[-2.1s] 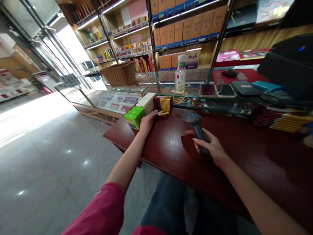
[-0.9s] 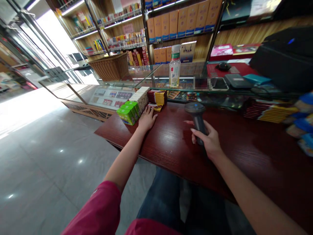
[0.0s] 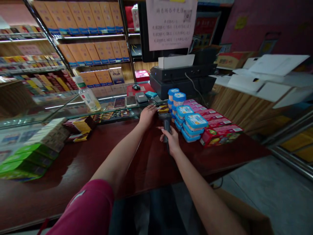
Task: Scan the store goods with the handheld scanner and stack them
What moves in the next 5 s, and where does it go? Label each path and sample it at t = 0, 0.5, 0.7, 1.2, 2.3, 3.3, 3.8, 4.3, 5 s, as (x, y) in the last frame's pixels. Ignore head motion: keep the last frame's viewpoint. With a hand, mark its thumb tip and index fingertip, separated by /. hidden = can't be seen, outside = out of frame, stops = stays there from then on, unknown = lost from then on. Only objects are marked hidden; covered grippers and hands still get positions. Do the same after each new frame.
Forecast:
handheld barcode scanner: (166, 124) (137, 135) (112, 140) (111, 140) (113, 141) (165, 123) (162, 121) (107, 142) (105, 145)
yellow and maroon flat packet: (160, 107) (112, 125) (101, 127) (101, 127) (78, 138) stops
yellow and maroon flat packet: hidden (158, 110) (158, 110) (158, 110) (158, 110) (158, 110) (147, 113) (99, 127) (97, 127)
left hand: (155, 115)/(160, 109) (112, 130)/(113, 128) (103, 132)/(104, 130) (102, 134)/(103, 130) (72, 146)/(77, 137) (150, 120)/(153, 112) (139, 119)/(142, 115) (96, 134)/(98, 132) (92, 136)/(95, 131)
right hand: (161, 129)/(163, 127) (134, 145)/(134, 138) (108, 151)/(112, 145) (107, 150)/(111, 144) (110, 148)/(112, 144) (156, 129)/(160, 123) (155, 129)/(158, 123) (102, 153)/(104, 146) (99, 158)/(104, 149)

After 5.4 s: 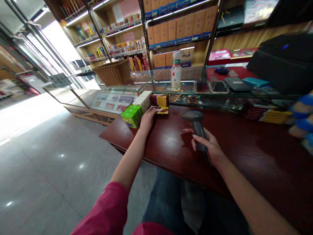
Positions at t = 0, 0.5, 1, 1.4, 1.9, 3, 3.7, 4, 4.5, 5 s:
handheld barcode scanner: (197, 125) (195, 125) (216, 122) outside (297, 136) (195, 128) (196, 129) (193, 128) (210, 126) (309, 147)
yellow and maroon flat packet: (270, 109) (270, 109) (270, 109) (270, 109) (259, 109) (180, 109) (159, 109) (157, 108) stops
left hand: (152, 115)/(159, 111) (155, 117)/(159, 110) (168, 117)/(172, 109) (252, 117)/(261, 107) (239, 114)/(250, 109) (176, 117)/(178, 111) (151, 113)/(157, 109) (153, 115)/(156, 106) (160, 117)/(163, 109) (243, 121)/(252, 109)
right hand: (192, 134)/(191, 130) (191, 135)/(189, 130) (208, 130)/(208, 126) (290, 144)/(300, 139) (281, 146)/(288, 136) (190, 138)/(190, 130) (190, 138)/(191, 133) (189, 138)/(189, 133) (200, 133)/(202, 129) (291, 147)/(293, 145)

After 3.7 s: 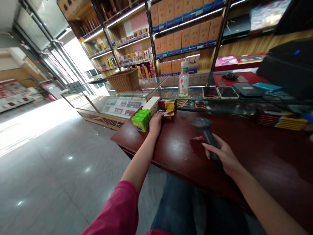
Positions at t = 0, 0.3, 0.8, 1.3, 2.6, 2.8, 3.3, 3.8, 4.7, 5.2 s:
handheld barcode scanner: (206, 133) (203, 133) (220, 130) outside (206, 131) (205, 132) (210, 133) (207, 133) (312, 149) outside
yellow and maroon flat packet: (284, 116) (284, 116) (284, 116) (284, 116) (187, 118) (188, 118) (169, 112) (166, 111) stops
left hand: (159, 117)/(165, 114) (162, 119)/(164, 111) (168, 121)/(171, 113) (256, 126)/(266, 114) (182, 121)/(182, 119) (180, 122)/(182, 119) (160, 117)/(166, 112) (162, 121)/(168, 112) (244, 125)/(252, 115) (260, 122)/(274, 117)
right hand: (201, 142)/(201, 137) (200, 142)/(199, 137) (211, 137)/(212, 133) outside (202, 140)/(202, 136) (200, 141)/(199, 134) (205, 139)/(205, 137) (202, 139)/(200, 136) (290, 159)/(307, 146) (301, 158)/(311, 147)

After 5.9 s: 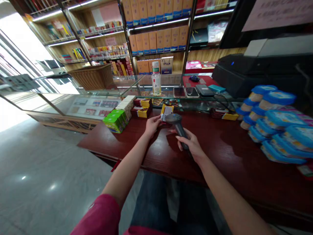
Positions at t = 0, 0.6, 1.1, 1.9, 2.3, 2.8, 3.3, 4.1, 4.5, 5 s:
handheld barcode scanner: (179, 127) (179, 127) (164, 127) (181, 121) (243, 127) (244, 130) (211, 128) (180, 128) stops
yellow and maroon flat packet: (167, 112) (162, 110) (141, 109) (141, 108) (140, 108) (140, 108) (140, 108) (140, 108) hidden hidden
yellow and maroon flat packet: (225, 113) (225, 113) (225, 113) (225, 113) (227, 112) (229, 111) (188, 114) (165, 113) (142, 108) (140, 108)
left hand: (163, 118)/(163, 116) (157, 116)/(158, 112) (135, 115)/(140, 110) (141, 119)/(144, 108) (196, 121)/(205, 113) (216, 115)/(221, 112) (182, 116)/(181, 115) (159, 119)/(161, 115) (136, 113)/(142, 109) (140, 115)/(143, 107)
right hand: (175, 136)/(174, 129) (176, 135)/(175, 130) (162, 135)/(162, 130) (176, 128)/(177, 123) (230, 135)/(234, 129) (235, 139)/(238, 131) (206, 138)/(204, 133) (175, 139)/(177, 133) stops

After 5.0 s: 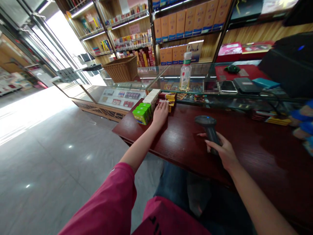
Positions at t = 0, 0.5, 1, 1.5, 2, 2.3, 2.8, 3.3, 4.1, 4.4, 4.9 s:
handheld barcode scanner: (209, 130) (231, 129) (309, 146) (303, 144) (234, 133) (231, 134) (214, 127) (202, 129) (277, 133) (297, 141) (291, 138)
yellow and maroon flat packet: (273, 118) (273, 118) (273, 118) (273, 117) (215, 115) (213, 117) (173, 100) (166, 101) stops
yellow and maroon flat packet: hidden hidden hidden hidden (271, 117) (271, 117) (271, 117) (271, 117) (271, 117) (272, 116) (252, 111)
left hand: (166, 110)/(169, 102) (173, 114)/(176, 104) (246, 125)/(260, 116) (252, 118)/(259, 114) (209, 119)/(208, 118) (208, 120)/(209, 119) (166, 104)/(171, 101) (162, 103)/(166, 98) (212, 119)/(220, 109) (253, 123)/(266, 114) (240, 116)/(244, 113)
right hand: (204, 139)/(204, 134) (220, 135)/(225, 133) (298, 148)/(293, 147) (292, 149)/(290, 146) (230, 143)/(229, 136) (226, 144)/(227, 135) (210, 136)/(208, 132) (200, 138)/(200, 131) (259, 143)/(264, 132) (278, 151)/(294, 140) (278, 152)/(280, 140)

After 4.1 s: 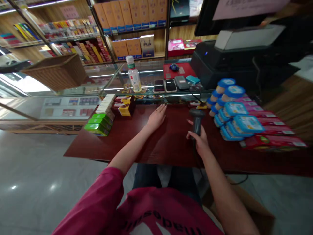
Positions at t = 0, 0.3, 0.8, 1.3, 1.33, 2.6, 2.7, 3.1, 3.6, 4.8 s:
handheld barcode scanner: (197, 121) (208, 122) (204, 122) (171, 125) (172, 124) (154, 125) (154, 125) (154, 126) (208, 122) (168, 125)
yellow and maroon flat packet: (198, 105) (199, 105) (187, 104) (162, 113) (162, 113) (121, 104) stops
yellow and maroon flat packet: hidden hidden (199, 106) (199, 106) (199, 106) (199, 106) (199, 106) (199, 106) (199, 106) (152, 113)
left hand: (163, 116)/(167, 106) (190, 112)/(196, 104) (181, 109)/(183, 106) (157, 117)/(157, 116) (157, 117)/(157, 116) (114, 109)/(119, 107) (115, 109)/(119, 106) (121, 115)/(124, 106) (180, 117)/(184, 110) (149, 118)/(151, 116)
right hand: (189, 131)/(192, 121) (200, 132)/(208, 121) (199, 133)/(201, 124) (167, 136)/(169, 131) (168, 136)/(170, 132) (151, 135)/(152, 132) (151, 135)/(152, 132) (153, 133)/(153, 131) (202, 129)/(203, 127) (167, 134)/(166, 129)

